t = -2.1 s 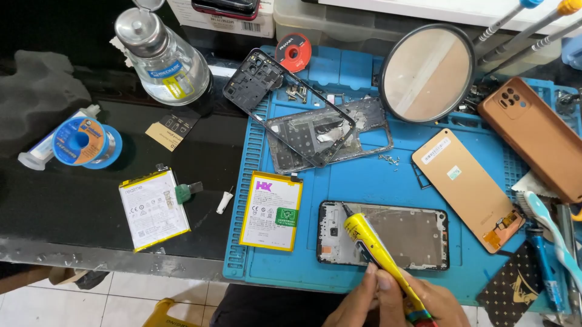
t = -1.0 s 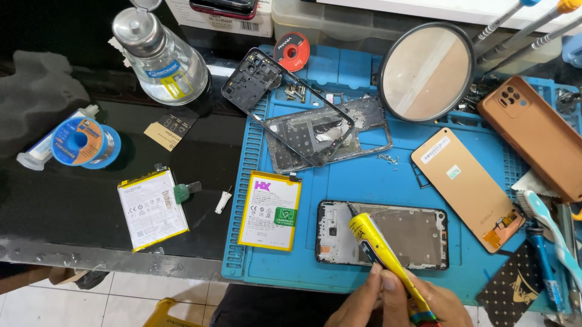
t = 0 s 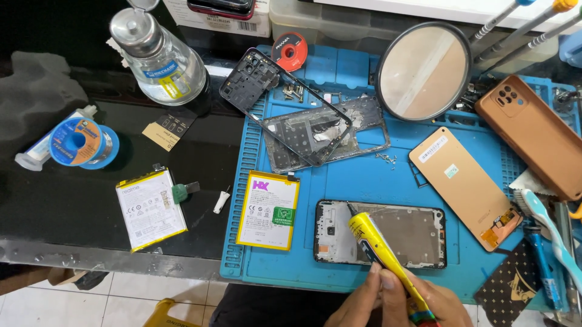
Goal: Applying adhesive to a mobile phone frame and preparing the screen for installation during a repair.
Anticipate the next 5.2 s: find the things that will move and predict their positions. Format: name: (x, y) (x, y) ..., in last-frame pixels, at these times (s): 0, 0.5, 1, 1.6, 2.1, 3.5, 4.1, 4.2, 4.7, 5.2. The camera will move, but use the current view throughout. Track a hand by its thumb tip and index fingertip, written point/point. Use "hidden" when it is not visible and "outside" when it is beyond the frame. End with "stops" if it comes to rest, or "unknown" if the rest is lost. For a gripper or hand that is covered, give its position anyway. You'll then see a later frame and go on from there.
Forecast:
left hand: (393, 287)/(379, 260) (395, 279)/(380, 261) (385, 277)/(390, 270) (394, 294)/(372, 260) (386, 279)/(372, 260) (404, 296)/(382, 260) (407, 303)/(387, 265) (389, 277)/(394, 275) (401, 296)/(390, 265) (395, 286)/(395, 272)
right hand: (386, 276)/(394, 268) (392, 280)/(399, 266) (395, 276)/(403, 263) (394, 301)/(396, 271) (386, 295)/(394, 268) (412, 304)/(411, 273) (402, 290)/(409, 269) (402, 294)/(410, 269) (407, 301)/(411, 274) (410, 303)/(413, 274)

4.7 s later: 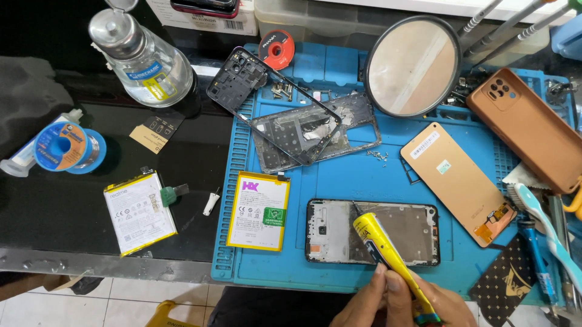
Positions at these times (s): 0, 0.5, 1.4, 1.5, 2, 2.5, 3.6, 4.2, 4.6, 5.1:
yellow adhesive tube: (393, 263) (394, 265) (399, 266) (395, 265) (400, 265) (401, 266) (401, 267) (403, 267) stops
left hand: (396, 295)/(385, 263) (389, 285)/(391, 270) (400, 295)/(395, 269) (398, 299)/(389, 265) (405, 283)/(390, 262) (405, 284)/(390, 265) (409, 291)/(388, 263) (408, 283)/(394, 266) (412, 287)/(397, 265) (413, 284)/(399, 267)
right hand: (403, 299)/(407, 272) (407, 301)/(410, 272) (419, 305)/(416, 272) (417, 304)/(413, 271) (420, 305)/(415, 272) (422, 308)/(417, 273) (423, 309)/(418, 274) (424, 309)/(418, 275) stops

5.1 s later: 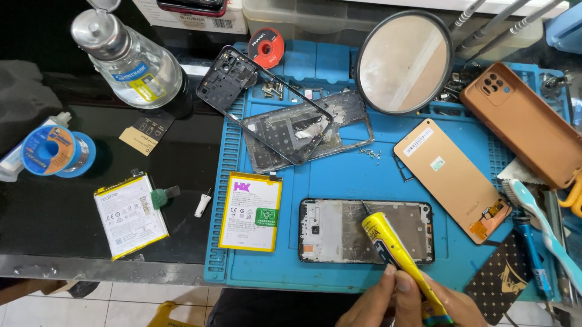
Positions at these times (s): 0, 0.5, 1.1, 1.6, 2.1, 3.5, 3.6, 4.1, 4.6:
yellow adhesive tube: (403, 264) (402, 263) (406, 264) (406, 263) (408, 263) (412, 264) (412, 264) (418, 266) (419, 266)
left hand: (407, 280)/(394, 263) (406, 281)/(390, 259) (412, 279)/(399, 266) (411, 279)/(398, 264) (413, 275)/(402, 264) (414, 274)/(404, 263) (413, 272)/(405, 263) (422, 276)/(409, 266) (423, 277)/(411, 267)
right hand: (426, 304)/(419, 273) (423, 303)/(417, 270) (434, 300)/(422, 274) (419, 305)/(424, 273) (409, 281)/(419, 267) (408, 275)/(417, 264) (409, 278)/(420, 265) (418, 273)/(436, 270) (415, 271)/(426, 269)

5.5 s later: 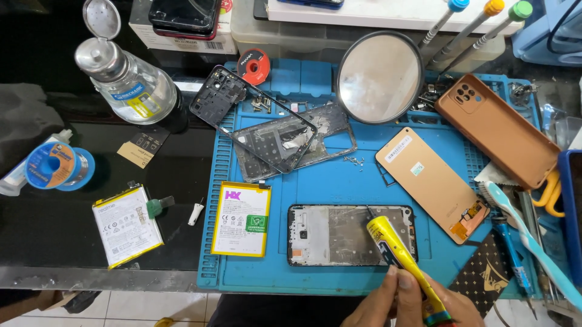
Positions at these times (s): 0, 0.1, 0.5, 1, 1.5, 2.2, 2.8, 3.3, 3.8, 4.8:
yellow adhesive tube: (406, 266) (407, 266) (408, 267) (411, 267) (413, 268) (416, 268) (415, 268) (416, 269) (422, 269) (427, 269)
left hand: (408, 275)/(397, 267) (408, 276)/(398, 268) (409, 278)/(397, 265) (412, 276)/(399, 266) (414, 278)/(403, 263) (417, 278)/(405, 268) (417, 278)/(402, 267) (417, 279)/(402, 267) (423, 279)/(408, 268) (429, 279)/(414, 270)
right hand: (406, 274)/(419, 271) (407, 281)/(418, 271) (409, 274)/(425, 272) (411, 280)/(420, 271) (412, 273)/(428, 272) (415, 275)/(431, 273) (413, 271)/(423, 272) (415, 275)/(431, 272) (413, 272)/(418, 271) (415, 273)/(419, 274)

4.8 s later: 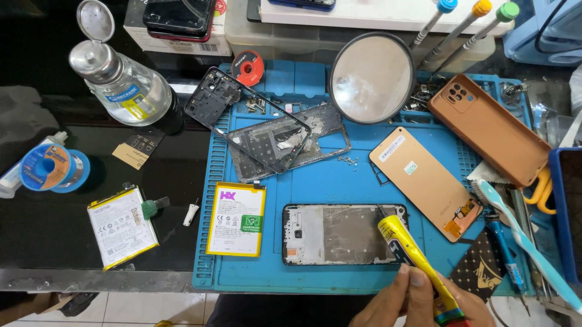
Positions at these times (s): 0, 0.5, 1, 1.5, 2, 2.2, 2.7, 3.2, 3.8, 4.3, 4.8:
yellow adhesive tube: (420, 266) (422, 266) (425, 267) (426, 267) (428, 267) (430, 267) (430, 267) (433, 267) (439, 267) (441, 268) (444, 269)
left hand: (421, 275)/(407, 267) (423, 276)/(408, 264) (425, 275)/(411, 266) (425, 277)/(412, 266) (429, 277)/(415, 265) (431, 277)/(419, 266) (429, 275)/(414, 265) (438, 284)/(423, 267) (440, 277)/(427, 264) stops
right hand: (408, 270)/(413, 271) (413, 267)/(424, 269) (417, 265)/(423, 270) (415, 269)/(422, 269) (423, 281)/(430, 268) (424, 272)/(434, 273) (426, 281)/(436, 274) (424, 268)/(432, 272) (437, 265)/(444, 278) (435, 263)/(446, 272) (442, 269)/(465, 284)

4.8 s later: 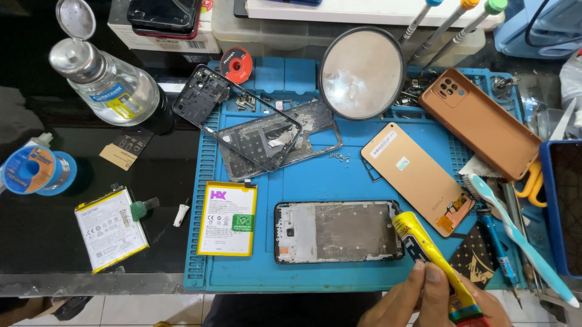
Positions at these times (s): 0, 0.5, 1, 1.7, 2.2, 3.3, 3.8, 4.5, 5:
yellow adhesive tube: (436, 264) (438, 264) (442, 266) (437, 263) (443, 266) (450, 269) (479, 255) (521, 236) (504, 229)
left hand: (436, 273)/(424, 260) (439, 276)/(425, 259) (448, 285)/(434, 262) (447, 283)/(436, 266) (450, 287)/(438, 261) (461, 301)/(441, 267) outside/(217, 287) outside/(467, 257) outside/(448, 240)
right hand: (435, 264)/(458, 279) (435, 260)/(448, 271) (445, 266)/(472, 287) (437, 262)/(465, 281) (446, 269)/(478, 288) (469, 261)/(487, 277) unknown

